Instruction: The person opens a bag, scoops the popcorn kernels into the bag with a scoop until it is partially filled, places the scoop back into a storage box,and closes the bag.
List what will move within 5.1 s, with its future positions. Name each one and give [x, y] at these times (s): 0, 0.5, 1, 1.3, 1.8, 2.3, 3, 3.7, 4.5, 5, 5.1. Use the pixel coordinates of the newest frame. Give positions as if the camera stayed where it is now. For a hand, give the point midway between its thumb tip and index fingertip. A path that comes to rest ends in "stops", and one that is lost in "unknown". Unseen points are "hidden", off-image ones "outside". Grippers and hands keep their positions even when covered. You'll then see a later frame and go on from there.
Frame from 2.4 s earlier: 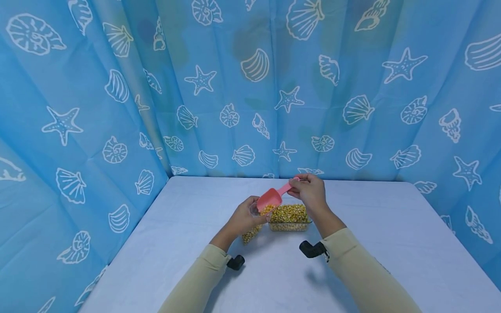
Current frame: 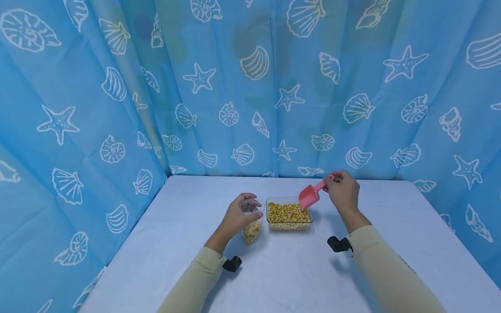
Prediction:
pink plastic scoop: [312, 193] [305, 197] [300, 201] [298, 202] [293, 202] [291, 203] [292, 202] [291, 195] [282, 194] [280, 196] [279, 196]
right hand: [328, 174] [321, 179] [320, 185] [319, 188] [314, 189] [312, 190] [316, 191] [317, 184] [306, 178] [301, 177] [300, 177]

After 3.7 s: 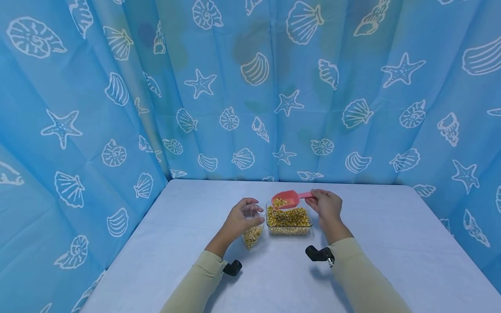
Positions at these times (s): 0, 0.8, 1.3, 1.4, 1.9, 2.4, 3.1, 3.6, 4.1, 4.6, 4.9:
pink plastic scoop: [291, 198] [282, 197] [280, 200] [279, 200] [276, 200] [274, 198] [270, 198] [273, 194] [291, 195] [302, 207] [299, 210]
right hand: [317, 188] [306, 181] [300, 181] [300, 181] [296, 179] [293, 178] [288, 176] [293, 173] [311, 177] [320, 187] [318, 191]

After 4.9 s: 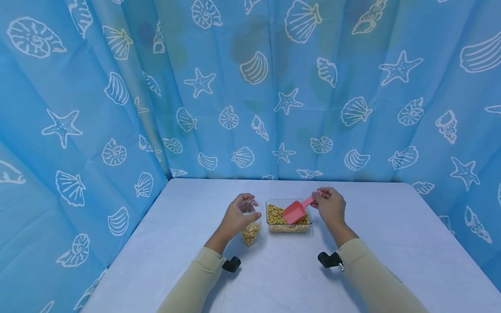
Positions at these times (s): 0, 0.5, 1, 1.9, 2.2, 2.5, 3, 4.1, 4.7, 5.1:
pink plastic scoop: [299, 208] [296, 211] [290, 209] [295, 204] [296, 202] [297, 195] [292, 189] [281, 195] stops
right hand: [317, 189] [316, 195] [308, 194] [318, 195] [319, 191] [320, 184] [317, 177] [302, 177] stops

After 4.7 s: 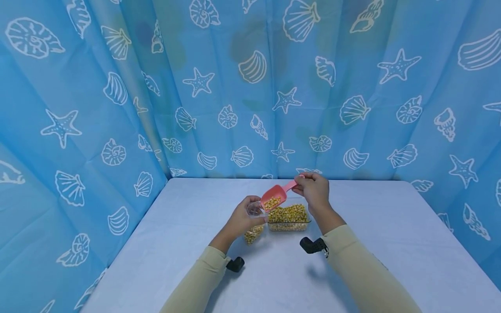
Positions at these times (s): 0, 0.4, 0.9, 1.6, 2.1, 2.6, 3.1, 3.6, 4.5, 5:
pink plastic scoop: [279, 193] [278, 192] [277, 190] [288, 191] [290, 196] [287, 202] [289, 204] [287, 207] [291, 197] [283, 194]
right hand: [299, 174] [298, 173] [298, 170] [309, 174] [306, 179] [304, 186] [308, 190] [308, 192] [313, 187] [305, 181]

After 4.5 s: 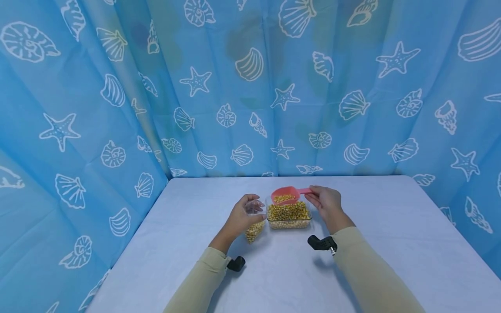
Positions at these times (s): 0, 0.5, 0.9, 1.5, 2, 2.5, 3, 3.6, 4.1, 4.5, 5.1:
pink plastic scoop: [291, 195] [283, 191] [280, 193] [277, 193] [275, 193] [273, 193] [272, 193] [269, 191] [267, 190] [281, 187] [298, 203]
right hand: [313, 184] [305, 178] [301, 177] [297, 175] [294, 173] [292, 173] [291, 172] [287, 169] [281, 167] [300, 166] [313, 182]

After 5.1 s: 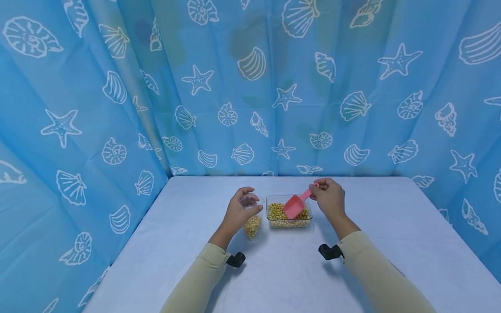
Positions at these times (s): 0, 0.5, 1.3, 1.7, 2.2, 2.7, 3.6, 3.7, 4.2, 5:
pink plastic scoop: [298, 203] [297, 206] [290, 206] [291, 202] [293, 194] [284, 189] [278, 189] [277, 189] [278, 185] [297, 201]
right hand: [314, 182] [315, 189] [310, 193] [314, 192] [318, 185] [308, 174] [299, 171] [298, 169] [300, 166] [317, 186]

